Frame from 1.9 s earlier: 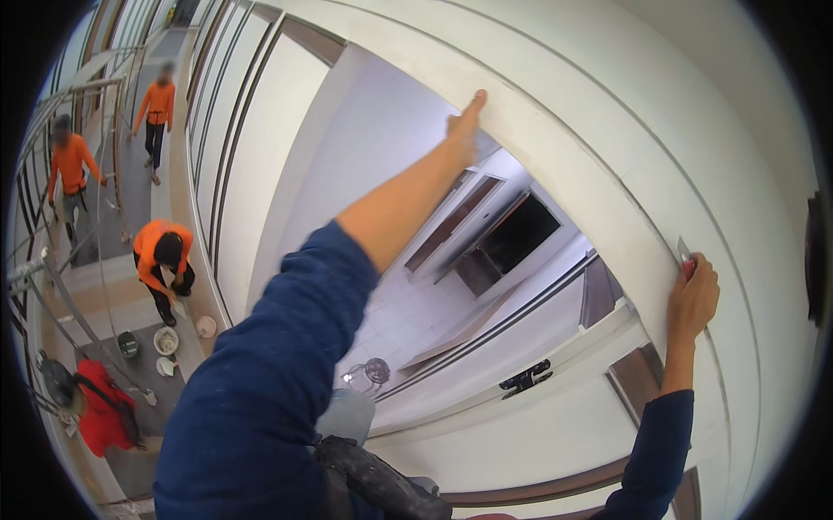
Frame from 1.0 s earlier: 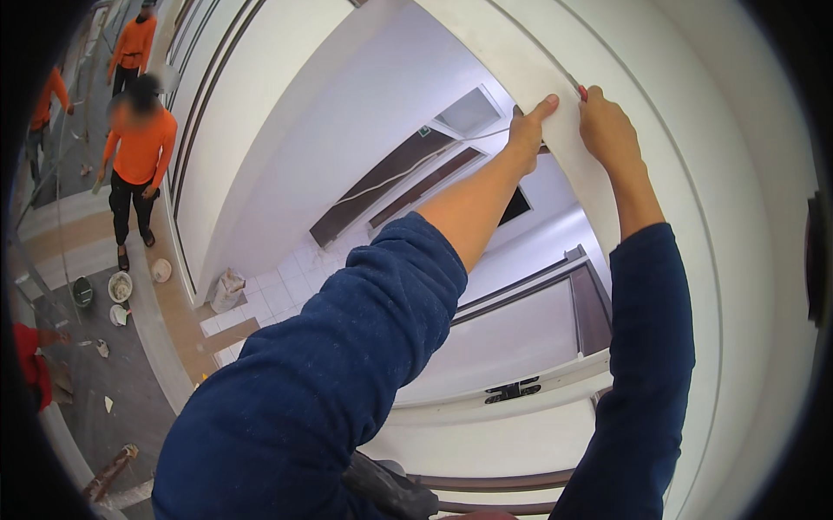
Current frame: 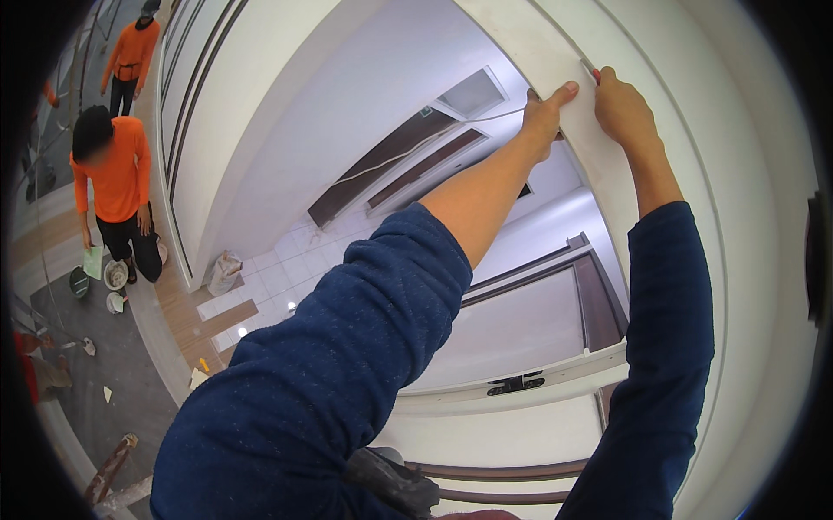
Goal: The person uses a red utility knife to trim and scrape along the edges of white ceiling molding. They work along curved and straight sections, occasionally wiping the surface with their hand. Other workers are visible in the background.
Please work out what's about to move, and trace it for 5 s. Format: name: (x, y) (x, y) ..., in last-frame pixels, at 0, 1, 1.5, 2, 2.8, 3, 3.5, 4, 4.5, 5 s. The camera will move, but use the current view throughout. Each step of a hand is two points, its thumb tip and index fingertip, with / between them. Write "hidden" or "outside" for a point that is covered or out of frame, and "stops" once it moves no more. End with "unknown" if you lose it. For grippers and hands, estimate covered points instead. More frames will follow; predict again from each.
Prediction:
red utility knife: (596, 75) (597, 76) (611, 89) (605, 84) stops

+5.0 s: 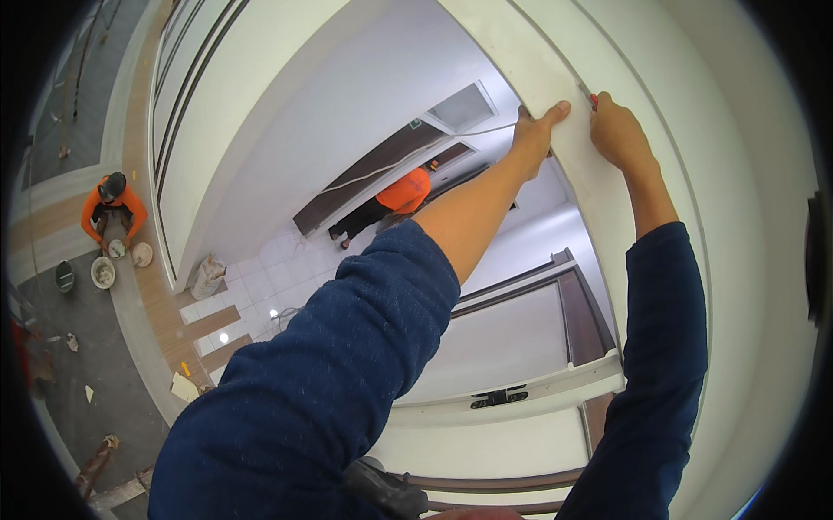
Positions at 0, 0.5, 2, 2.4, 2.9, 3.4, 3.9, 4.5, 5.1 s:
red utility knife: (594, 100) (596, 104) (613, 131) (605, 121) (603, 120) (610, 131) (622, 154) (628, 178) (642, 213)
right hand: (601, 115)/(603, 107) (601, 118)/(605, 115) (616, 141)/(620, 140) (607, 131)/(613, 131) (608, 130)/(612, 128) (619, 148)/(619, 141) (625, 164)/(631, 166) (634, 189)/(637, 189) (643, 227)/(649, 226)

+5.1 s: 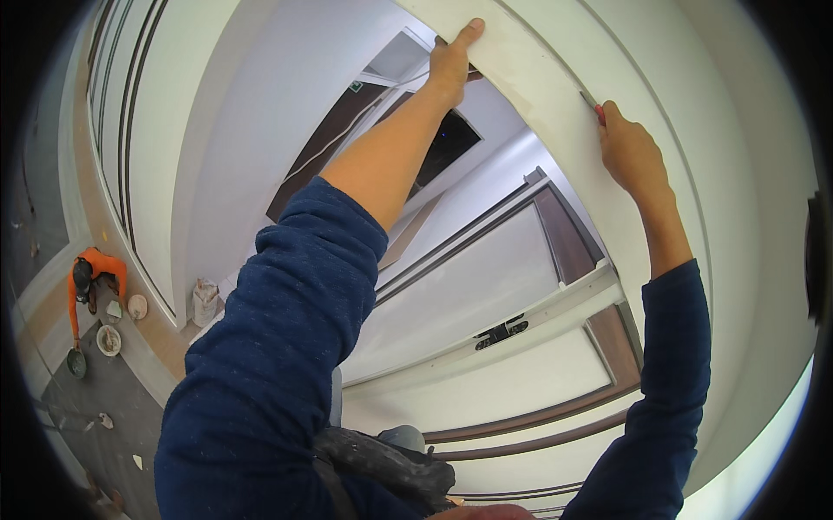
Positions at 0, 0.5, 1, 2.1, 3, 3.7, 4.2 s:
red utility knife: (599, 113) (621, 154) (636, 187) (637, 273) (672, 169) (671, 172) (666, 175)
left hand: (481, 26)/(466, 31) (473, 23)/(467, 29) (471, 22)/(470, 28) (461, 11)/(464, 19) (491, 33)/outside (540, 68)/(534, 30) (557, 159)/(572, 117)
right hand: (604, 127)/(610, 125) (625, 167)/(631, 163) (645, 204)/(647, 199) (639, 285)/(645, 276) (673, 184)/(685, 169) stops

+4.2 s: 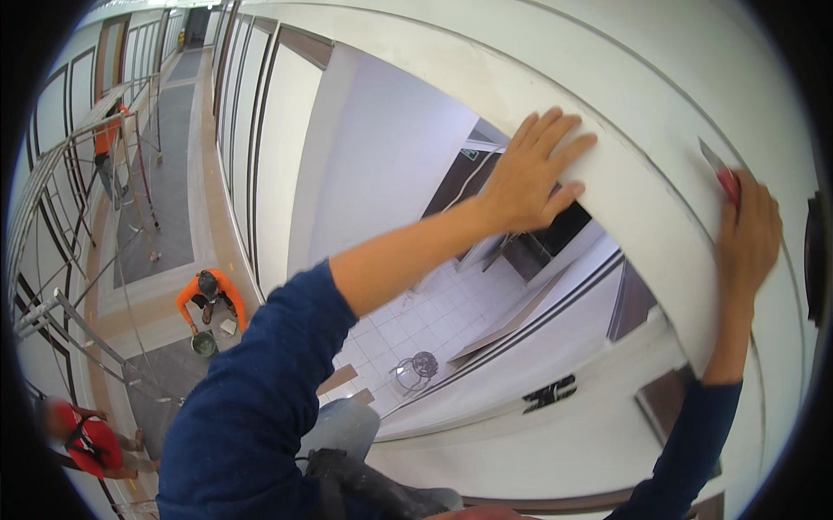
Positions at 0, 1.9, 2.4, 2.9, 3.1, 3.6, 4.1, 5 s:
red utility knife: (728, 183) hidden hidden hidden (522, 99) (501, 78) (517, 76) (641, 115)
left hand: (583, 190)/(591, 140) (317, 517)/(297, 508) outside/(292, 517) outside/(251, 518) outside outside outside outside

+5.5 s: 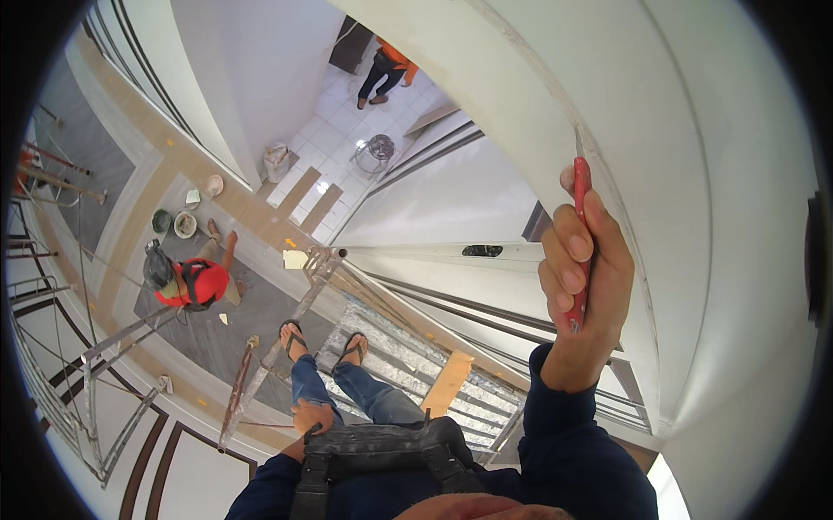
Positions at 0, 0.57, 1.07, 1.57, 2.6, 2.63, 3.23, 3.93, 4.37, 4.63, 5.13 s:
red utility knife: (579, 234) (546, 214) (567, 227) (584, 258) (593, 256) (594, 260) (597, 284) (595, 265) (588, 268) (586, 271) (592, 265)
left hand: (322, 407)/(300, 406) (324, 405)/(302, 401) (320, 403)/(299, 398) (324, 403)/(302, 401) (322, 402)/(298, 398) (322, 403)/(298, 398) (322, 401)/(297, 396) (320, 402)/(297, 397) (321, 403)/(297, 397) (321, 402)/(298, 398) (390, 305)/(388, 289)
right hand: (602, 191)/(566, 175) (561, 175)/(524, 163) (578, 191)/(541, 179) (597, 230)/(566, 215) (607, 223)/(575, 213) (609, 228)/(577, 218) (609, 260)/(584, 244) (607, 236)/(583, 227) (590, 241)/(578, 226) stops

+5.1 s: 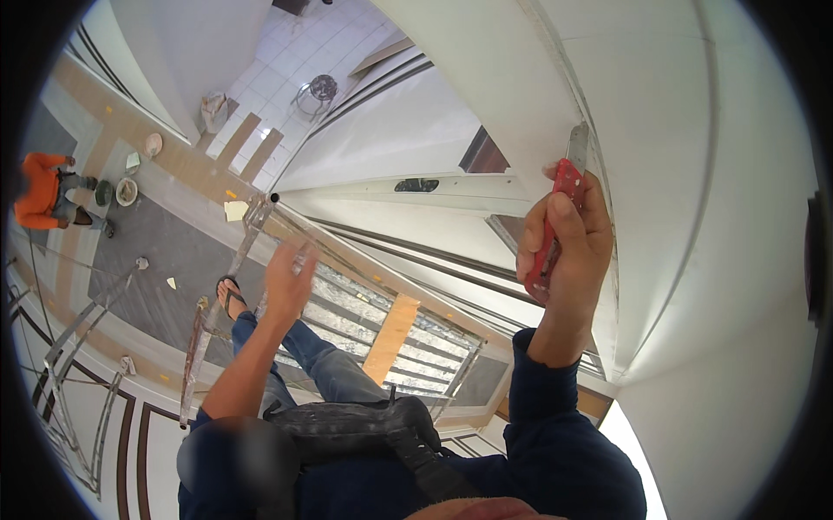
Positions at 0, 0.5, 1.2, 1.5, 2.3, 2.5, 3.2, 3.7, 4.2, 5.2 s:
red utility knife: (558, 218) (550, 195) (539, 204) (523, 205) (557, 261) (453, 181) outside hidden outside outside
thin white strip of trimmed caulk: (562, 68) (557, 56) (547, 57) (315, 170) hidden hidden hidden hidden hidden hidden
left hand: (313, 259)/(309, 240) (583, 162)/(573, 114) (524, 123)/(508, 117) (278, 256)/(266, 223) (267, 369)/(254, 362) stops
right hand: (561, 189)/(546, 169) (548, 181)/(548, 153) (526, 193)/(527, 169) (510, 194)/(506, 164) (582, 232)/(551, 200) (478, 137)/(432, 109) unknown

